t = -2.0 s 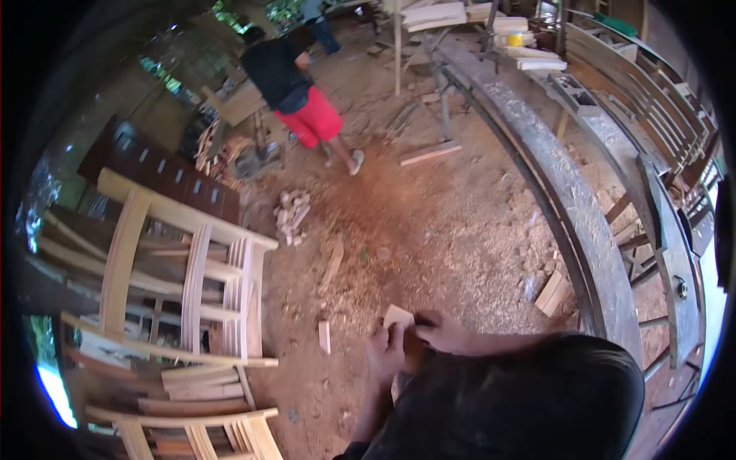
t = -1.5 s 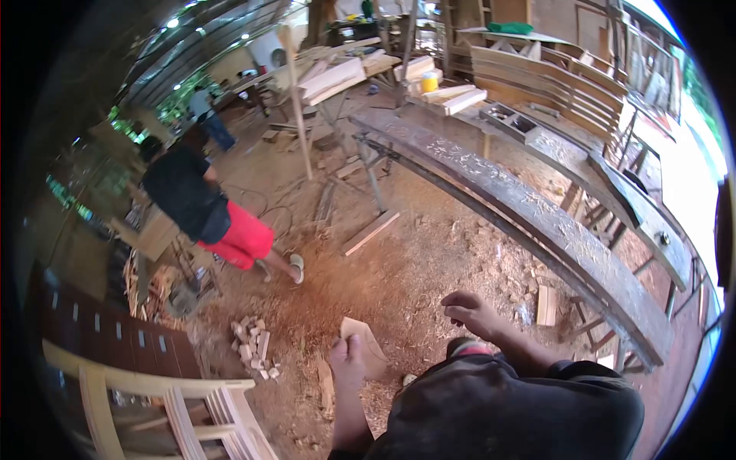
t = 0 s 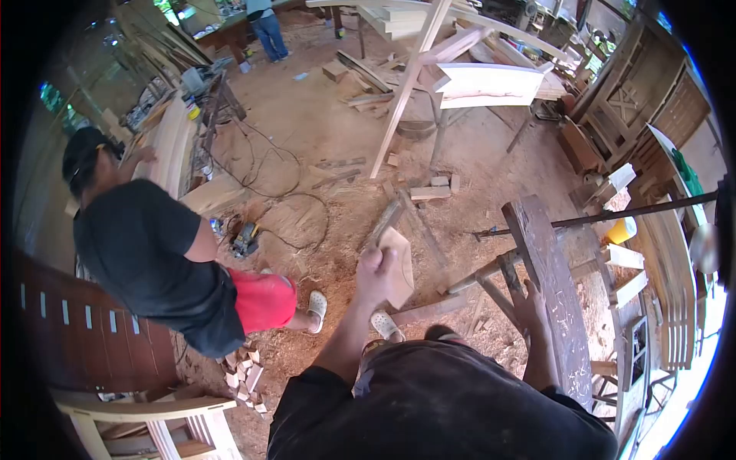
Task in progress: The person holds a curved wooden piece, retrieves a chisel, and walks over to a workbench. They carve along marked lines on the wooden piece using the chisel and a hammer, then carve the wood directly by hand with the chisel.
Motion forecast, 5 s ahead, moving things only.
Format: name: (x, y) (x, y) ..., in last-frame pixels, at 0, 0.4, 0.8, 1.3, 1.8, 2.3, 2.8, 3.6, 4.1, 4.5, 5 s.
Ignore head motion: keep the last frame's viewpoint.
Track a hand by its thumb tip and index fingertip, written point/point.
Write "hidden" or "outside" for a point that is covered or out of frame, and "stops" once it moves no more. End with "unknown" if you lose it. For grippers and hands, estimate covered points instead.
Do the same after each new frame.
curved wooden piece with marked lines: (398, 267) (367, 239) (342, 194) (264, 122) (239, 102) (220, 95) (217, 90) (249, 68) (258, 53) (257, 46) (252, 49)
left hand: (393, 249)/(393, 255) (357, 224)/(360, 228) (331, 183)/(336, 185) (257, 117)/(259, 116) (232, 99)/(233, 101) (214, 94)/(216, 97) (215, 84)/(216, 87) (251, 62)/(253, 62) (261, 47)/(260, 50) (259, 40)/(261, 41) (254, 46)/(255, 46)
right hand: (517, 292)/(526, 282) (472, 246)/(476, 238) (398, 143)/(394, 142) (406, 154)/(408, 158) (293, 81)/(294, 83) (298, 85)/(299, 86) (303, 90)/(308, 94) (311, 107)/(310, 112) (270, 39)/(271, 44) (260, 44)/(263, 48) (254, 44)/(256, 48)

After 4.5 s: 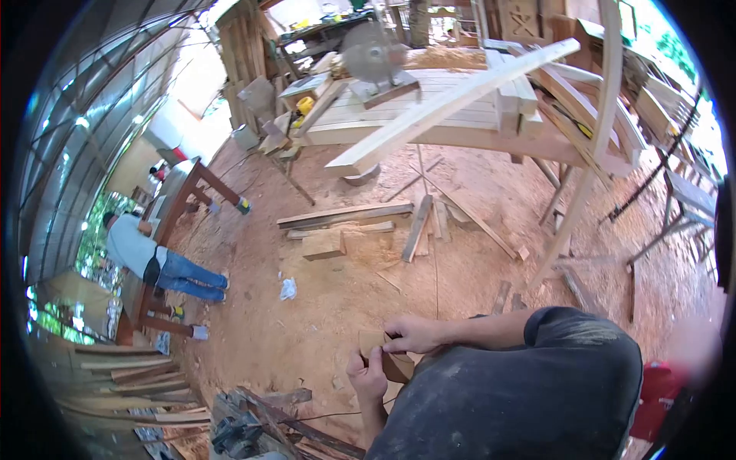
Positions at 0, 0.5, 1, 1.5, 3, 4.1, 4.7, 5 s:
curved wooden piece with marked lines: (389, 356) (380, 371) (360, 388) (349, 389) (354, 398) (353, 436) (352, 426) (352, 421)
left hand: (374, 345)/(376, 341) (359, 360)/(360, 357) (332, 389)/(335, 387) (334, 399)/(334, 393) (342, 409)/(338, 405) outside/(334, 449) (332, 449)/(333, 441) (338, 432)/(338, 429)
right hand: (386, 348)/(392, 344) (367, 361)/(376, 359) (368, 386)/(372, 387) (360, 377)/(363, 375) (356, 383)/(361, 381) (358, 421)/(362, 418) (352, 407)/(361, 408) (354, 407)/(359, 408)

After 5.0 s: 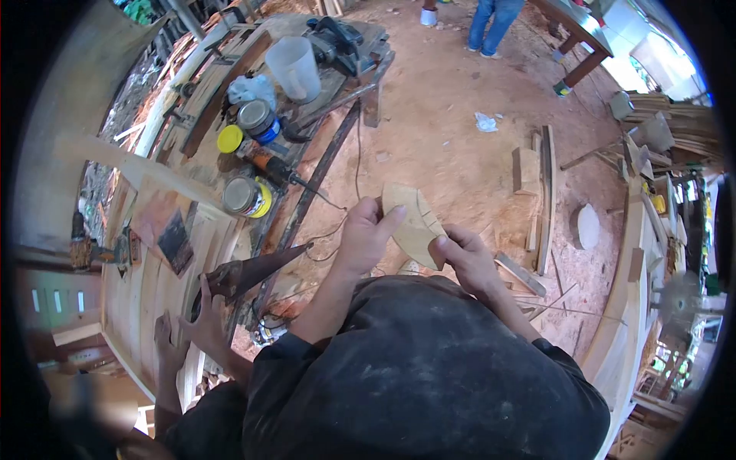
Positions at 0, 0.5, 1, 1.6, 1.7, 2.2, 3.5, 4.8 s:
curved wooden piece with marked lines: (415, 224) (392, 231) (387, 230) (384, 223) (351, 216) (290, 227) (512, 156) (570, 122)
left hand: (402, 205)/(402, 202) (385, 215)/(377, 214) (362, 213)/(363, 210) (369, 206)/(372, 193) (335, 198)/(335, 184) (267, 211)/(270, 204) (519, 143)/(511, 139) (578, 124)/(579, 122)
right hand: (440, 234)/(427, 233) (417, 237)/(405, 235) (410, 235)/(400, 234) (410, 229)/(399, 225) (413, 224)/(405, 220) (479, 292)/(479, 296) (538, 281)/(532, 282) (473, 261)/(466, 259)

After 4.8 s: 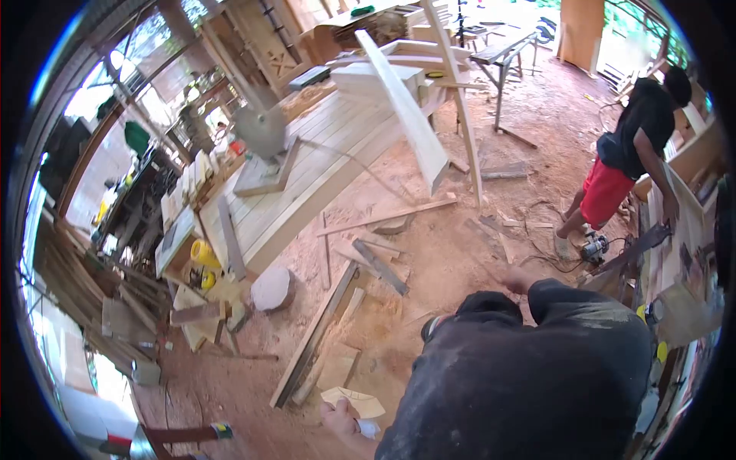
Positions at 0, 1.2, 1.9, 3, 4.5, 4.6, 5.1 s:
curved wooden piece with marked lines: (357, 402) (317, 314) (295, 355) (326, 388) (181, 423) (173, 412) (142, 372)
left hand: (340, 397)/(336, 400) (303, 312)/(299, 304) (280, 354)/(275, 347) (303, 387)/(306, 387) (171, 421)/(174, 424) (164, 411)/(168, 413) (137, 368)/(139, 367)
right hand: (501, 277)/(505, 280) (463, 292)/(464, 297) (442, 283)/(449, 287) (321, 379)/(322, 385) (174, 416)/(179, 418) (167, 406)/(171, 407) (137, 366)/(139, 368)

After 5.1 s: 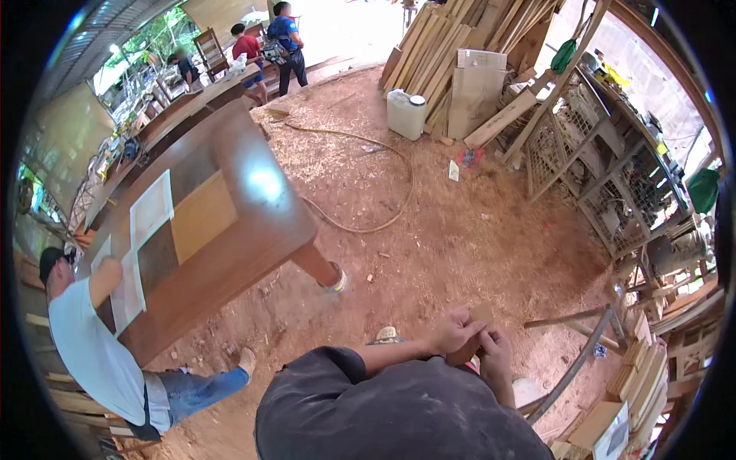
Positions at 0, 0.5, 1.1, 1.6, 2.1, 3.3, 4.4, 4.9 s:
curved wooden piece with marked lines: (469, 342) (526, 238) (554, 163) (587, 170) (617, 173) (597, 130) (666, 232) (672, 290)
dark-handled chisel: hidden hidden hidden hidden hidden (644, 125) (685, 277) (680, 327)
left hand: (479, 320)/(479, 317) (535, 226)/(534, 226) (563, 153)/(562, 157) (591, 165)/(590, 167) (620, 168)/(617, 172) (595, 123)/(595, 125) (670, 235)/(669, 236) (674, 294)/(673, 296)
right hand: (485, 328)/(480, 330) (533, 235)/(529, 238) (560, 169)/(558, 172) (585, 176)/(584, 178) (617, 178)/(615, 179) (648, 133)/(648, 135) (683, 272)/(681, 273) (679, 319)/(678, 321)

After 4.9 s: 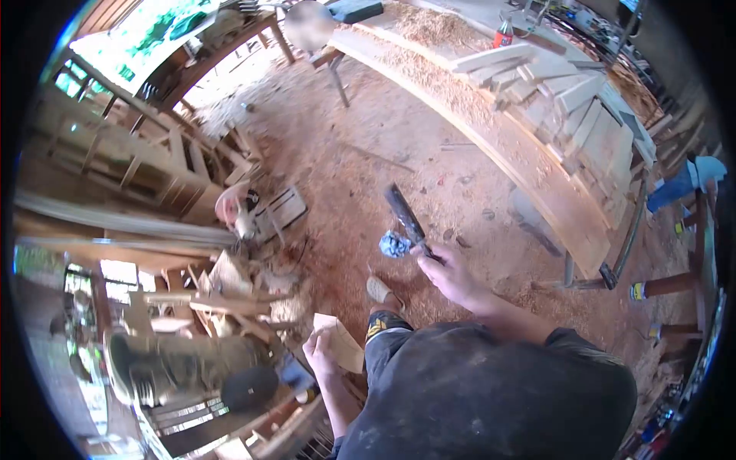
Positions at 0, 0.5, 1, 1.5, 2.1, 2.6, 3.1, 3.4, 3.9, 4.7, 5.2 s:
curved wooden piece with marked lines: (342, 343) (274, 137) (229, 99) (228, 53) (247, 29) outside outside outside outside outside outside
dark-handled chisel: (411, 223) (372, 103) (298, 18) (274, 24) outside outside outside outside outside outside outside
left hand: (325, 327)/(330, 323) (275, 123)/(272, 130) (224, 94)/(226, 94) (226, 49)/(228, 50) (248, 24)/(248, 25) outside outside outside outside outside outside
right hand: (424, 253)/(416, 248) (374, 115)/(377, 122) (300, 24)/(302, 27) (274, 24)/(275, 26) outside outside outside outside outside outside outside

